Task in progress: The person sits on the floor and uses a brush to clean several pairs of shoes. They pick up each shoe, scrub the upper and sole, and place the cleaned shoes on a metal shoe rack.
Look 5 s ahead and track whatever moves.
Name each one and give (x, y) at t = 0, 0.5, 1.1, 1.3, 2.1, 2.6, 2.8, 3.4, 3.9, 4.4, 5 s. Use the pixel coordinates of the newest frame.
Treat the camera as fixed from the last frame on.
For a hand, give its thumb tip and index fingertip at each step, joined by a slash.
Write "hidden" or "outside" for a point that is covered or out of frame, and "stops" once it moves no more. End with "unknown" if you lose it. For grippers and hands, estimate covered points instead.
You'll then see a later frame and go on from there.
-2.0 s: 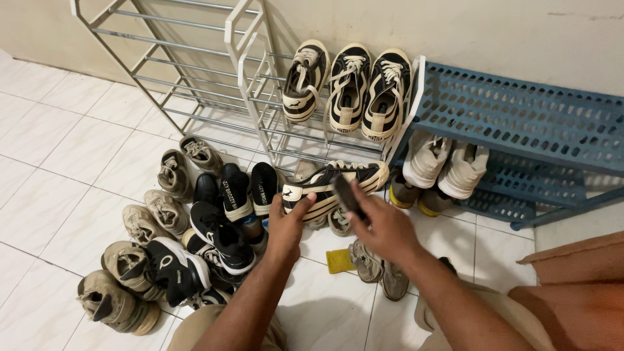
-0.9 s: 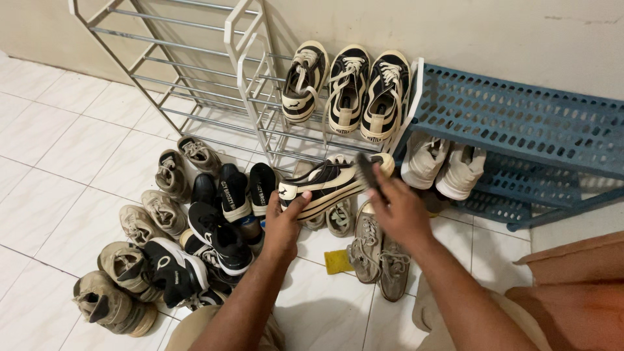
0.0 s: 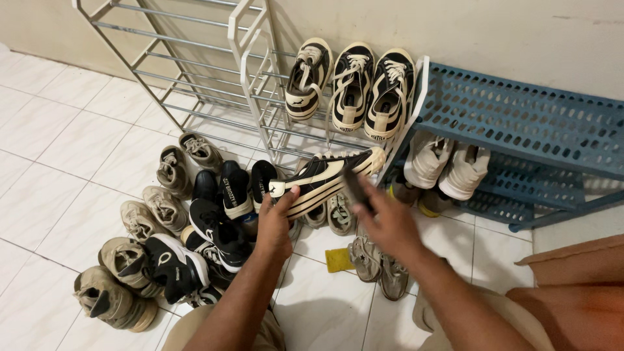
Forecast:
black and cream striped sneaker: (327, 180) (324, 182) (322, 183) (323, 185) (324, 183) (326, 181) (326, 179) (329, 185) (306, 194) (314, 194) (316, 199)
dark shoe brush: (358, 190) (361, 186) (344, 197) (339, 196) (348, 193) (364, 179) (333, 202) (354, 180) (340, 189) (321, 202) (353, 183)
left hand: (295, 191)/(294, 189) (293, 191)/(292, 192) (297, 193)/(293, 193) (299, 194)/(294, 193) (301, 195)/(297, 194) (302, 193)/(298, 194) (301, 193)/(298, 191) (309, 192)/(302, 193) (317, 203)/(292, 180) (322, 213)/(303, 180) (324, 211)/(304, 184)
right hand: (355, 210)/(365, 175) (356, 205)/(367, 171) (342, 214)/(349, 178) (339, 214)/(347, 177) (347, 210)/(353, 173) (355, 199)/(369, 163) (335, 219)/(342, 176) (348, 203)/(358, 167) (342, 212)/(343, 180) (334, 222)/(327, 195) (348, 201)/(360, 167)

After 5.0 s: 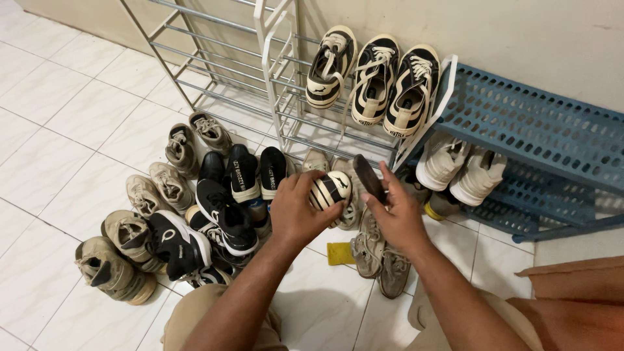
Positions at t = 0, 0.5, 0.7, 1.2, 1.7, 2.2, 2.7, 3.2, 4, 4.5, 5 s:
black and cream striped sneaker: (331, 191) (331, 202) (334, 206) (343, 223) (342, 218) (334, 192) (330, 183) (330, 188) (332, 181) (333, 177) (337, 181)
dark shoe brush: (370, 179) (350, 190) (350, 192) (349, 205) (353, 188) (358, 177) (365, 178) (360, 178) (370, 182) (364, 198) (362, 203)
left hand: (338, 204)/(320, 175) (343, 209)/(321, 181) (345, 214)/(325, 181) (338, 213)/(336, 190) (339, 222)/(331, 200) (322, 199)/(317, 186) (317, 193)/(314, 185) (320, 188)/(315, 182) (319, 183)/(318, 190) (320, 186)/(318, 200) (322, 190)/(332, 198)
right hand: (363, 196)/(378, 163) (365, 203)/(353, 191) (362, 205)/(351, 193) (368, 217)/(352, 201) (363, 206)/(355, 185) (360, 198)/(361, 172) (367, 193)/(369, 168) (365, 201)/(366, 173) (378, 195)/(373, 178) (350, 206)/(364, 188) (349, 212)/(367, 193)

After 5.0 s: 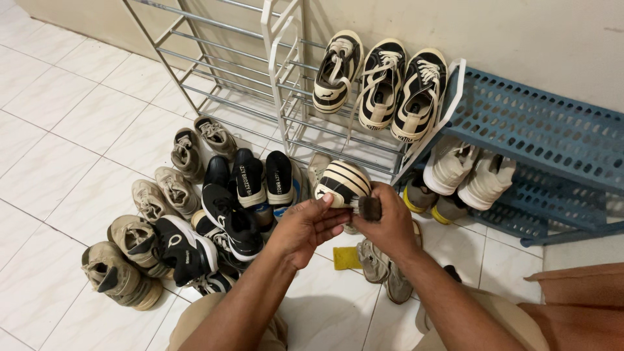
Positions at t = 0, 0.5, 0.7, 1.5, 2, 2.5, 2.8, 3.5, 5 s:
black and cream striped sneaker: (343, 185) (347, 186) (351, 191) (340, 214) (328, 200) (328, 189) (313, 181) (274, 113) (293, 83)
dark shoe brush: (369, 208) (367, 203) (372, 202) (361, 217) (359, 194) (379, 176) (362, 174) (346, 173) (371, 178)
left hand: (328, 195)/(339, 203) (332, 196)/(345, 204) (332, 210)/(316, 218) (345, 243)/(333, 188) (334, 224)/(312, 180) (319, 209)/(291, 174) (290, 197)/(271, 174) (244, 145)/(257, 148) (266, 134)/(268, 143)
right hand: (355, 217)/(374, 197) (354, 215)/(374, 186) (362, 219)/(378, 190) (353, 238)/(364, 202) (364, 212)/(369, 189) (375, 190)/(389, 160) (363, 190)/(372, 157) (349, 182)/(353, 159) (378, 192)/(380, 165)

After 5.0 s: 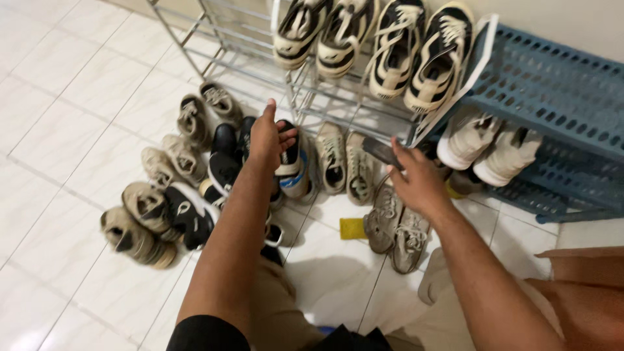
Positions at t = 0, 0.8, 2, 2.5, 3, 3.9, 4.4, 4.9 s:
dark shoe brush: (382, 153) (385, 176) (389, 179) (413, 168) (407, 194) (411, 172) (400, 176) (400, 176)
black knit sneaker with lettered tab: (289, 148) (278, 167) (313, 133) (371, 203) (390, 195) (382, 200) (382, 208) (372, 205)
left hand: (270, 104)/(273, 113) (297, 177)/(282, 172) (288, 139)/(283, 133) (304, 158)/(304, 154) (334, 168)/(334, 165) (342, 175)/(343, 145) (361, 204)/(354, 191) (364, 195)/(357, 184)
right hand: (389, 168)/(392, 139) (393, 186)/(389, 167) (400, 191)/(398, 173) (406, 181)/(417, 163) (399, 203)/(411, 184) (394, 182)/(401, 167) (386, 189)/(388, 172) (383, 189)/(388, 166)

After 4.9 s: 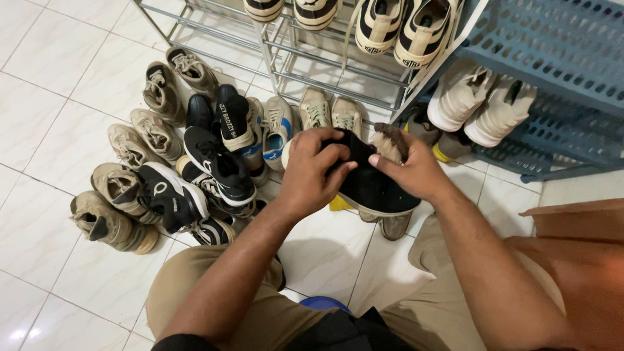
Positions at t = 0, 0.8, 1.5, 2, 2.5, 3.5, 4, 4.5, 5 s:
dark shoe brush: (390, 143) (386, 153) (419, 122) (339, 170) (348, 164) (368, 134) (379, 137) (388, 126) (407, 119)
black knit sneaker with lettered tab: (363, 178) (357, 175) (343, 158) (323, 143) (323, 137) (334, 152) (339, 155) (329, 139) (330, 146)
left hand: (353, 167)/(344, 155) (343, 180)/(329, 126) (333, 165)/(322, 155) (310, 147)/(300, 146) (307, 145)/(301, 140) (309, 164)/(319, 153) (315, 168)/(323, 160) (308, 154)/(303, 144) (310, 158)/(306, 149)
right hand: (373, 159)/(377, 133) (374, 169)/(380, 154) (400, 132)/(421, 119) (348, 186)/(353, 157) (358, 177)/(359, 143) (368, 154)/(375, 116) (375, 146)/(378, 116) (386, 148)/(400, 107) (395, 137)/(414, 109)

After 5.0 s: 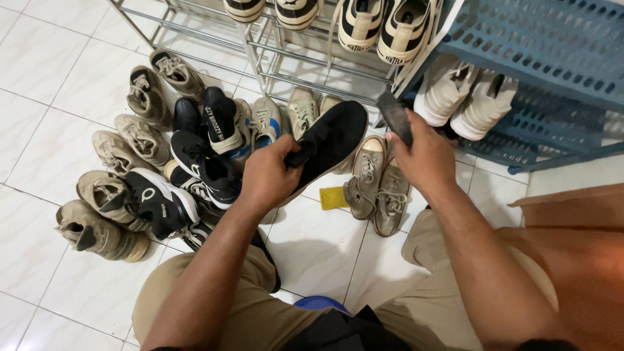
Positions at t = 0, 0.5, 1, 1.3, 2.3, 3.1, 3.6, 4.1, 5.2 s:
dark shoe brush: (395, 117) (393, 117) (372, 128) (385, 121) (362, 137) (390, 119) (400, 117) (341, 151) (321, 187)
black knit sneaker with lettered tab: (320, 146) (325, 151) (326, 145) (329, 146) (328, 158) (333, 158) (338, 160) (321, 151) (314, 145)
left hand: (300, 159)/(296, 150) (307, 158)/(295, 153) (298, 165)/(305, 151) (306, 169)/(313, 163) (320, 182)/(322, 176) (324, 185)/(327, 180) (318, 181)/(325, 174) (303, 143)/(294, 145) (296, 137)/(290, 140)
right hand: (384, 136)/(401, 107) (383, 138)/(396, 106) (371, 148)/(384, 109) (375, 140)/(386, 105) (364, 150)/(361, 122) (382, 137)/(383, 116) (395, 127)/(404, 106) (350, 173)/(353, 134) (334, 203)/(329, 165)

